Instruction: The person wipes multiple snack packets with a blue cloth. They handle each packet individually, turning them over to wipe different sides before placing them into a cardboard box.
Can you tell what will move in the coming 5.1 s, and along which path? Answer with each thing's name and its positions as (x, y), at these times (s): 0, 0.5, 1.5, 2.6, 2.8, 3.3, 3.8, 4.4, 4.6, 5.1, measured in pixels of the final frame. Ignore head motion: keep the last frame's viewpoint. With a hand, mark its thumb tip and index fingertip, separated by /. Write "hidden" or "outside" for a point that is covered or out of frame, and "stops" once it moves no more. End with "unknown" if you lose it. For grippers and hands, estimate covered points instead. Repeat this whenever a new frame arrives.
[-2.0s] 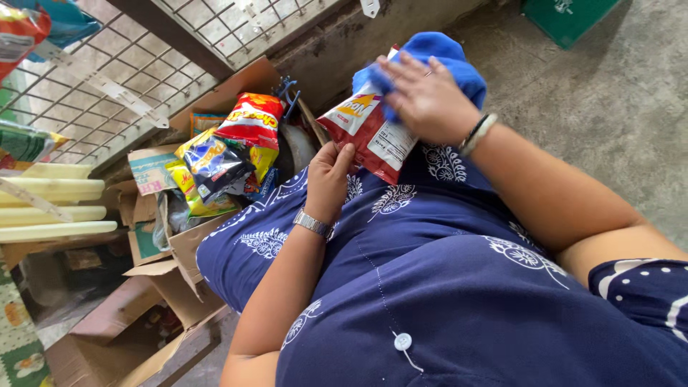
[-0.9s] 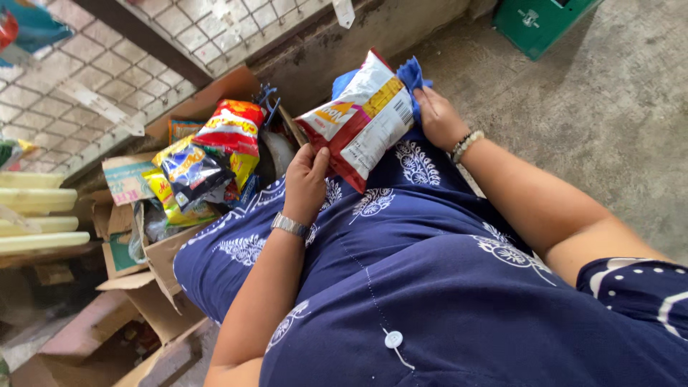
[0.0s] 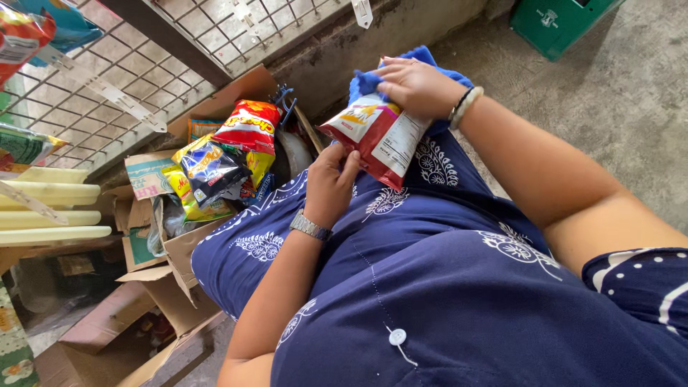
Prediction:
maroon and yellow Nova snack packet: (378, 131) (379, 121) (372, 115) (352, 102) (348, 91) (350, 106) (360, 95) (352, 93) (378, 109) (363, 128)
blue cloth: (419, 73) (419, 72) (449, 65) (408, 104) (413, 101) (406, 98) (414, 99) (490, 74) (488, 69) (415, 89)
left hand: (355, 152)/(347, 163) (340, 148)/(338, 158) (322, 141)/(326, 144) (332, 127)/(333, 125) (333, 139)/(337, 139) (327, 140)/(333, 143) (342, 136)/(354, 101) (294, 111)/(308, 112) (329, 123)/(343, 131) (331, 130)/(349, 126)
right hand: (381, 88)/(373, 82) (418, 57)/(408, 60) (481, 30)/(448, 33) (404, 135)/(382, 118) (370, 151)/(346, 126) (404, 74)/(398, 69) (427, 69)/(417, 75) (577, 4)/outside (542, 21)/(492, 21) (376, 100)/(360, 80)

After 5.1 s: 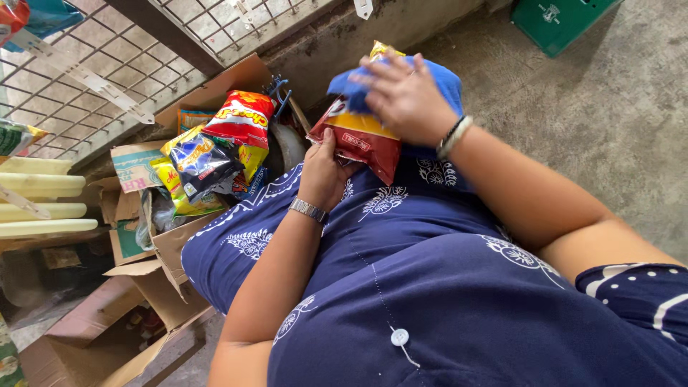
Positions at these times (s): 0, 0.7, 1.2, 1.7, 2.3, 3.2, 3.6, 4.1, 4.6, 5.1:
maroon and yellow Nova snack packet: (360, 127) (363, 112) (361, 123) (370, 101) (377, 103) (349, 130) (353, 99) (336, 107) (362, 128) (334, 107)
blue cloth: (414, 88) (410, 101) (399, 97) (406, 99) (410, 99) (423, 92) (439, 74) (393, 115) (402, 88) (452, 85)
left hand: (327, 128)/(346, 124) (365, 140)/(359, 128) (359, 143)/(336, 115) (401, 139)/(360, 82) (396, 153)/(367, 93) (344, 78)/(343, 73) (307, 97)/(299, 89) (314, 98)/(337, 104) (344, 142)/(323, 113) (335, 143)/(304, 103)
right hand: (373, 99)/(358, 77) (377, 132)/(351, 108) (385, 58)/(372, 44) (415, 93)/(409, 63) (391, 40)/(381, 31) (429, 72)/(414, 65) (425, 80)/(424, 68) (381, 153)/(367, 109) (413, 92)/(398, 74) (463, 16)/(440, 7)

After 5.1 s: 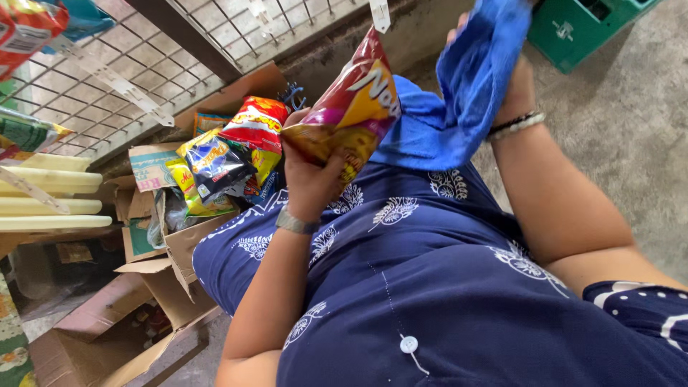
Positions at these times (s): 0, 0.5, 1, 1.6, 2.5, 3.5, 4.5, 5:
maroon and yellow Nova snack packet: (346, 116) (383, 141) (371, 156) (372, 129) (317, 104) (359, 142) (338, 95) (344, 128)
blue cloth: (462, 97) (394, 100) (408, 114) (424, 98) (445, 97) (391, 93) (387, 132) (401, 107)
left hand: (346, 152)/(316, 112) (387, 172)/(359, 119) (388, 175)/(356, 129) (362, 173)/(342, 123) (323, 108)/(295, 90) (388, 150)/(356, 108) (346, 106)/(318, 71) (309, 118)/(312, 85)
right hand: (476, 31)/(453, 21) (395, 89)/(384, 85) (385, 124)/(367, 110) (426, 55)/(405, 56) (486, 48)/(450, 48) (394, 72)/(393, 49) (354, 133)/(352, 84) (363, 79)/(355, 59)

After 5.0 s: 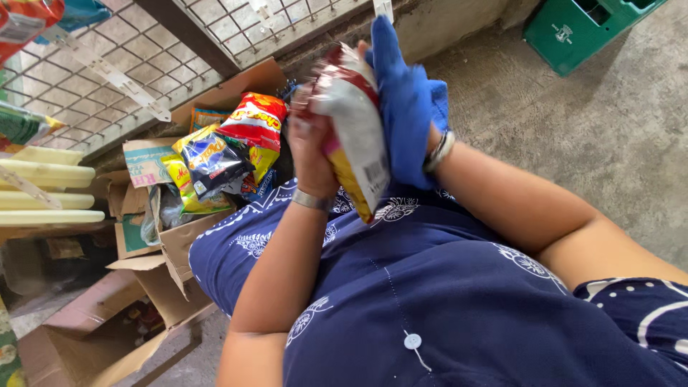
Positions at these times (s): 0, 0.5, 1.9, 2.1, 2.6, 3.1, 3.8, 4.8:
maroon and yellow Nova snack packet: (349, 127) (229, 136) (231, 146) stops
blue cloth: (409, 108) (403, 132) (213, 179) (151, 184) (140, 150) (114, 149) (214, 166) (479, 117)
green snack packet: (23, 126) hidden hidden hidden hidden outside (101, 183) (365, 79)
white plastic hanging clip strip: (30, 188) hidden (7, 189) outside outside outside (61, 164) (61, 164)
left hand: (317, 115)/(321, 82) (204, 130)/(170, 118) (44, 192)/(33, 188) (10, 175)/outside outside/(1, 183) outside (120, 175)/(103, 165) (306, 90)/(322, 88)
right hand: (372, 78)/(365, 58) (403, 95)/(390, 98) (118, 154)/(123, 150) (68, 157)/(70, 154) (9, 100)/outside (10, 87)/(6, 78) (159, 145)/(159, 138) (567, 59)/(570, 18)

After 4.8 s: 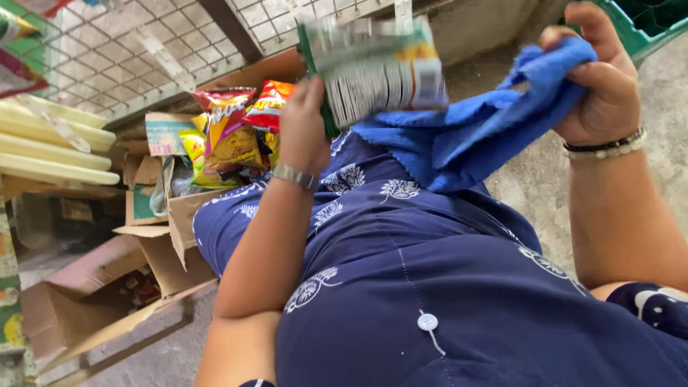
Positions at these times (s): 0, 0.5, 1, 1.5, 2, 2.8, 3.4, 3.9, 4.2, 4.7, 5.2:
blue cloth: (484, 124) (433, 102) (446, 123) (442, 115) (438, 126) (445, 134) (451, 148) (436, 109) (441, 120) (444, 136) (430, 131)
green snack packet: (374, 73) (394, 129) (392, 127) (394, 132) (394, 95) (376, 114) (408, 116) (391, 134) (380, 130) (378, 132) (371, 135)
left hand: (315, 80)/(331, 80) (387, 156)/(395, 156) (383, 157)/(385, 154) (384, 158)/(387, 160) (379, 165)/(384, 158) (349, 147)/(348, 148) (413, 125)/(400, 92) (440, 164)/(402, 97) (436, 160)/(401, 100) (431, 163)/(391, 102) (429, 166)/(393, 102)
right hand: (576, 73)/(582, 32) (450, 90)/(445, 65) (422, 107)/(408, 81) (434, 92)/(423, 64) (384, 171)/(360, 146) (445, 117)/(443, 102) (448, 155)/(445, 134) (442, 108)/(439, 76) (418, 125)/(415, 88) (422, 125)/(412, 90) (413, 107)/(413, 77)

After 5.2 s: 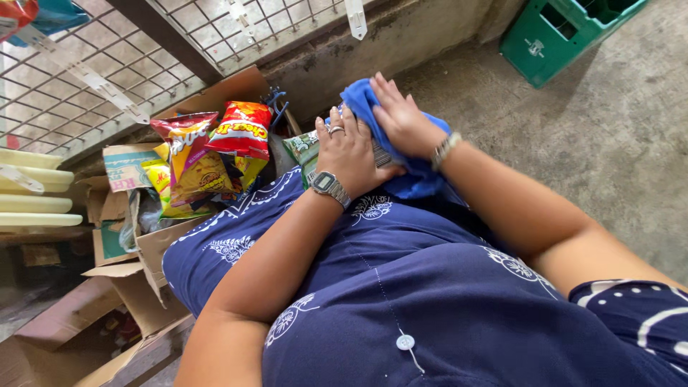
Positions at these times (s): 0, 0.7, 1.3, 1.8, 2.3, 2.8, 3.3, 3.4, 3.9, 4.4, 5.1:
blue cloth: (398, 134) (408, 152) (431, 154) (428, 165) (423, 137) (440, 130) (430, 135) (439, 125) (431, 140) stops
green snack packet: (339, 145) (344, 134) (347, 135) (348, 141) (357, 144) (371, 150) (378, 138) (371, 156) (365, 148) (369, 152) (365, 125)
left hand: (399, 170)/(356, 110) (390, 170)/(355, 105) (384, 156)/(355, 102) (341, 142)/(281, 108) (331, 134)/(314, 119) (334, 143)/(337, 145) (330, 145)/(333, 143) (330, 145)/(333, 144) (320, 143)/(323, 146) (324, 141)/(328, 144) (331, 140)/(331, 132)
right hand: (377, 113)/(374, 83) (397, 154)/(396, 120) (375, 132)/(379, 118) (400, 162)/(400, 152) (421, 83)/(411, 72) (391, 84)/(399, 85) (332, 151)/(345, 145) (347, 124)/(361, 124) (410, 52)/(413, 63) (359, 101)/(373, 97) (338, 158)/(354, 152)

